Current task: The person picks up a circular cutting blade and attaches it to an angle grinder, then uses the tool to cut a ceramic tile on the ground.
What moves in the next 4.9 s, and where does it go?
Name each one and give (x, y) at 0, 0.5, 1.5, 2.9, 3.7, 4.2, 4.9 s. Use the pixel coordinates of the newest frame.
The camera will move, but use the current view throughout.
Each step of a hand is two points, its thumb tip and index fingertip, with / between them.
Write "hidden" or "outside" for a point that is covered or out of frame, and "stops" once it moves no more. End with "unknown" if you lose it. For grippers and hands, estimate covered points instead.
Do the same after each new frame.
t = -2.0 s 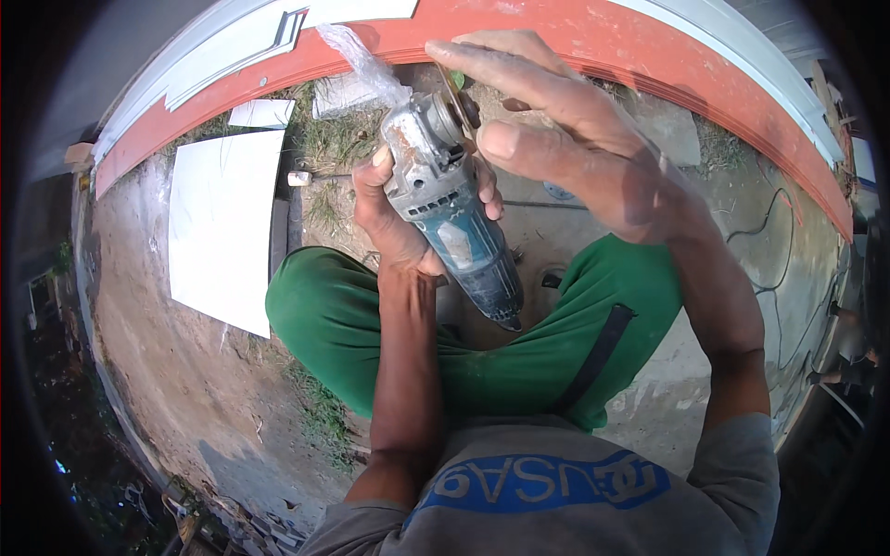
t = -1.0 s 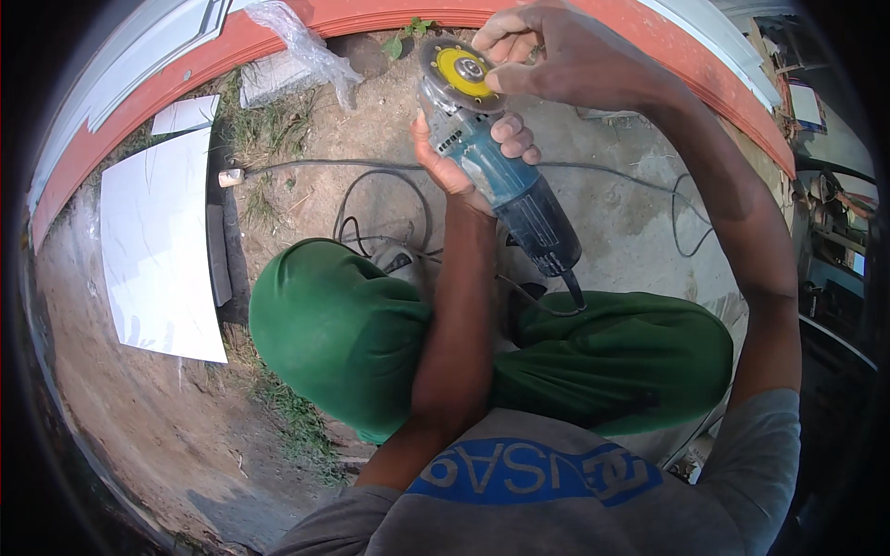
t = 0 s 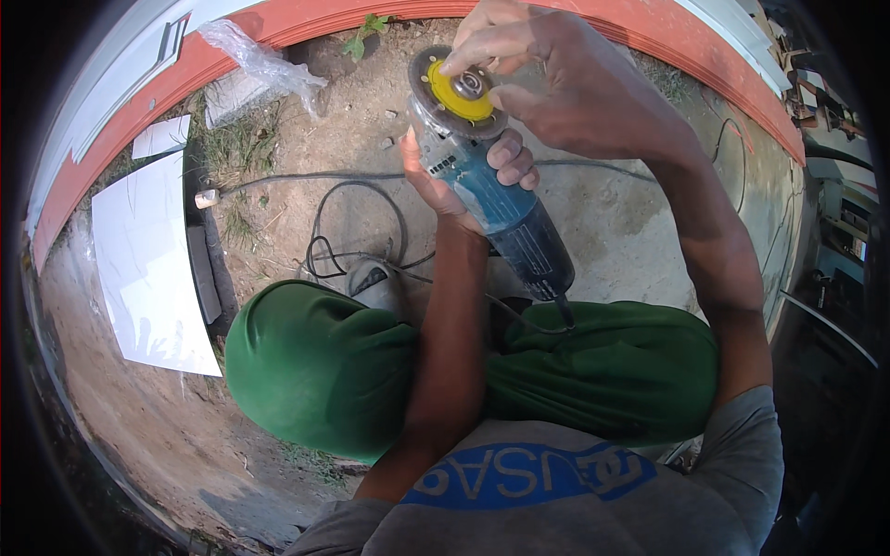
teal angle grinder: (489, 192) (506, 178) (466, 198) (453, 199) (459, 200) (459, 204) hidden
yellow-centred cutting disc: (458, 92) (479, 91) (428, 124) (515, 87) stops
rusty steel cutting disc: (491, 144) (491, 144) (491, 144) (487, 137) (498, 147) (521, 70) (426, 96)
small metal lock nut: (470, 85) (495, 74) (536, 102) (546, 112) stops
left hand: (400, 129)/(486, 99) (422, 120)/(504, 99) (388, 140)/(462, 113) (376, 143)/(452, 118) (388, 142)/(458, 122) (376, 143)/(465, 121) unknown
right hand: (502, 112)/(539, 56) (503, 84)/(529, 99) (528, 103)/(529, 89) (496, 151)/(501, 128) (503, 151)/(503, 147) (546, 40)/(507, 44) (424, 158)/(439, 44)

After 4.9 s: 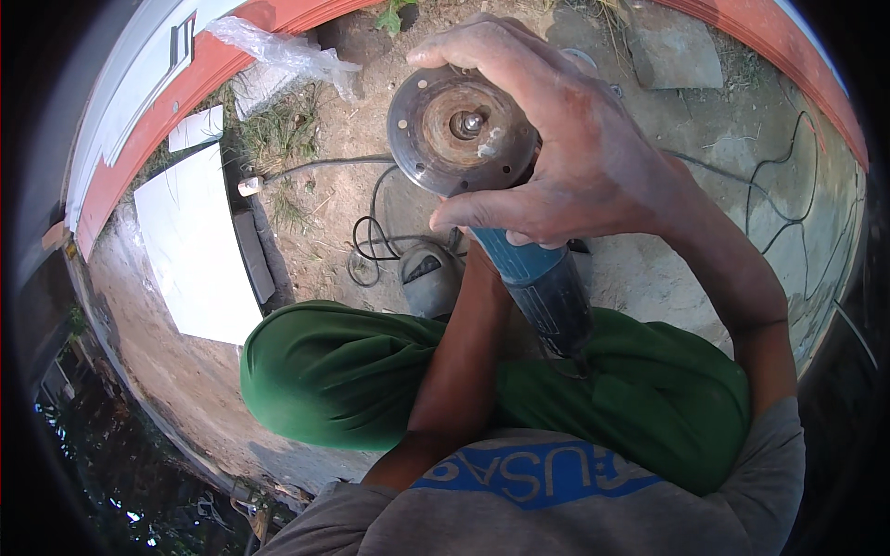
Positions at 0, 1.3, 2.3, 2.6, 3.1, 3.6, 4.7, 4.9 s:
rusty steel cutting disc: (463, 128) (461, 125) (458, 115) outside (602, 5) (692, 20) outside outside
right hand: (462, 221)/(482, 35) (449, 207)/(431, 63) (479, 178)/(422, 47) outside outside unknown

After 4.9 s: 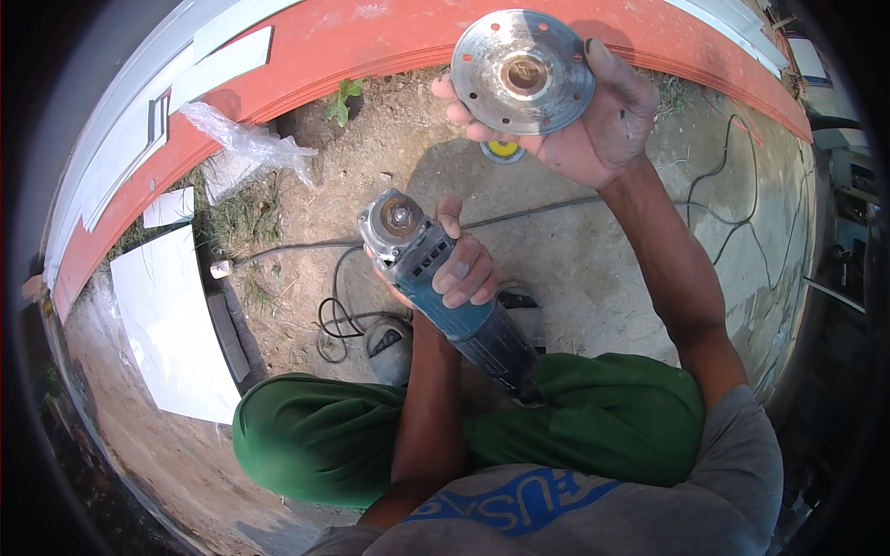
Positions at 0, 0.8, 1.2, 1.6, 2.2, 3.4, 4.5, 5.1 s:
yellow-centred cutting disc: (503, 146) (503, 146) (503, 146) (503, 146) (497, 144) (513, 114) (487, 139) (487, 139)
rusty steel cutting disc: (523, 74) (513, 79) (527, 91) (528, 156) (503, 181) (503, 181) (497, 179) (439, 133)
right hand: (602, 42)/(498, 35) (602, 36)/(467, 34) (578, 59)/(507, 57) (514, 142)/(504, 148) (488, 156)/(508, 122) (564, 70)/(479, 76) (493, 195)/(505, 160) (447, 159)/(450, 92)

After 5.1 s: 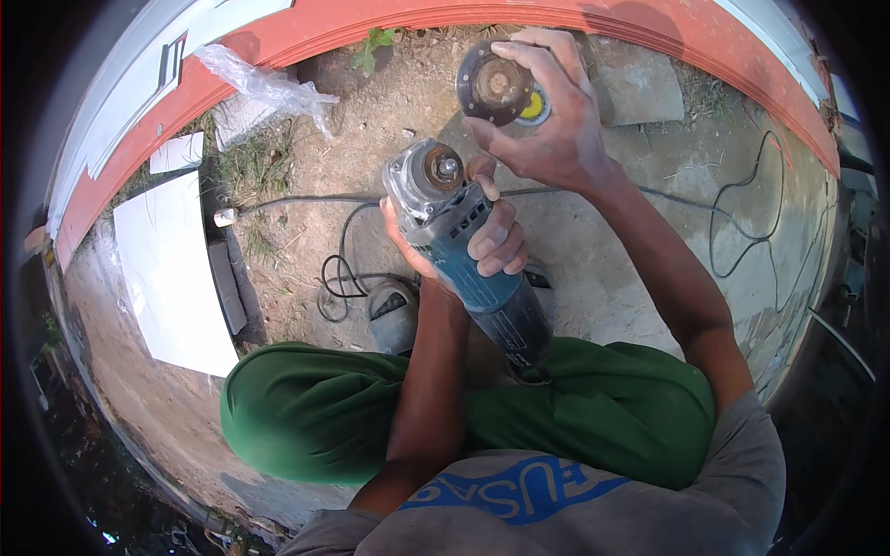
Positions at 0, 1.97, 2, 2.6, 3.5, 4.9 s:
teal angle grinder: (473, 270) (477, 265) (476, 267) (482, 271) (467, 298) (477, 280)
rusty steel cutting disc: (496, 83) (587, 48) (596, 44) (389, 330) (388, 221) (411, 183)
small metal lock nut: (580, 133) (580, 133) (580, 133) (580, 133) hidden (535, 88)
left hand: (373, 195)/(484, 181) (386, 198)/(492, 179) (382, 198)/(491, 178) (377, 195)/(479, 165) (418, 192)/(472, 175) (410, 204)/(479, 183)
right hand: (486, 119)/(500, 48) (697, 34)/outside (708, 39)/outside (531, 218)/(496, 60) (447, 208)/(415, 126) (541, 107)/(532, 82)

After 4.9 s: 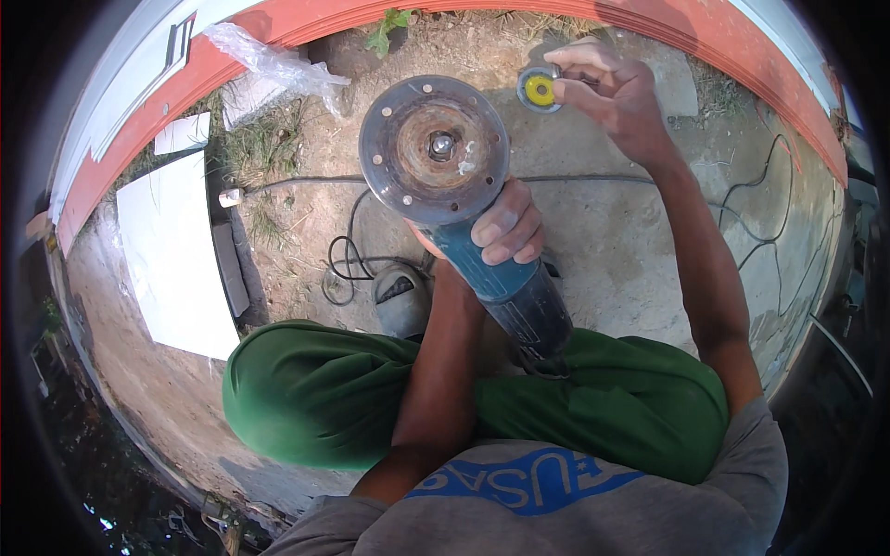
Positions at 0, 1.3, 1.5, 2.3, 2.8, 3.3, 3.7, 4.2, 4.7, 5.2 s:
teal angle grinder: (492, 261) (488, 266) (488, 266) (487, 270) (471, 273) (492, 270) (481, 278) (502, 282) (504, 280) (494, 269)
yellow-centred cutting disc: (540, 90) hidden hidden hidden (537, 88) (534, 89) (533, 87) (608, 68) (618, 69) (629, 69)
rusty steel cutting disc: (435, 149) (453, 151) (454, 152) (458, 156) (416, 159) (433, 158) (414, 169) (444, 165) (470, 166) (472, 153)
small metal lock nut: (552, 72) (457, 154) (459, 153) (471, 154) (418, 154) (428, 154) (413, 160) (438, 158) (478, 158) (486, 149)
left hand: (425, 182)/(497, 162) (375, 189)/(444, 131) (376, 191)/(438, 135) (389, 172)/(467, 144) (431, 187)/(480, 177) (453, 186)/(496, 181) (434, 196)/(482, 185) (454, 194)/(510, 188) (413, 193)/(512, 187) (386, 182)/(493, 154)
right hand: (558, 91)/(549, 67) (477, 208)/(422, 132) (486, 190)/(439, 128) (478, 139)/(511, 105) (543, 101)/(547, 61) (542, 104)/(539, 63) (544, 100)/(555, 64) (623, 72)/(630, 63) (562, 88)/(554, 40) (519, 185)/(501, 129)

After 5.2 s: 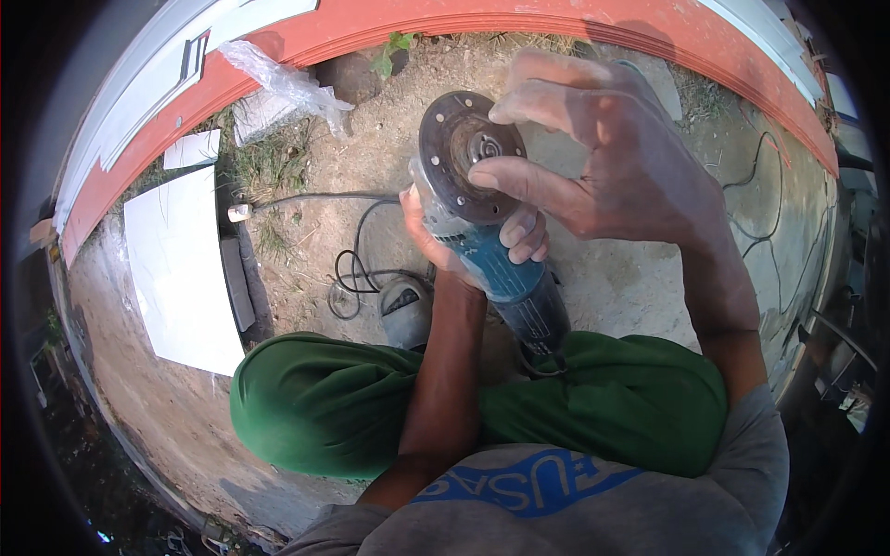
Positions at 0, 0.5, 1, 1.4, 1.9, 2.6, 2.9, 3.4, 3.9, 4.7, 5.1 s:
teal angle grinder: (496, 260) (503, 258) (525, 275) (507, 287) (494, 284) (497, 265) (513, 285) (497, 324) (413, 532) (431, 378) (462, 347)
rusty steel cutting disc: (473, 156) (487, 155) (540, 175) (531, 185) (535, 195) (519, 153) (550, 186) (549, 212) (500, 256) (380, 359) (449, 286)
small metal lock nut: (485, 149) (510, 151) (561, 177) hidden hidden hidden (558, 181) hidden hidden hidden hidden
left hand: (395, 184)/(492, 154) (402, 181)/(506, 162) (443, 197)/(547, 181) (424, 206)/(529, 184) (425, 205)/(526, 190) (420, 180)/(512, 164) (419, 187)/(520, 175) (434, 273)/(526, 227) outside/(513, 496) (335, 416)/(466, 287) (381, 349)/(494, 276)
right hand: (516, 174)/(499, 124) (537, 171)/(555, 155) (563, 192)/(581, 176) (541, 192)/(565, 202) (546, 167)/(556, 207) (516, 133)/(525, 174) (501, 197)/(473, 135) (546, 271)/(527, 192) unknown

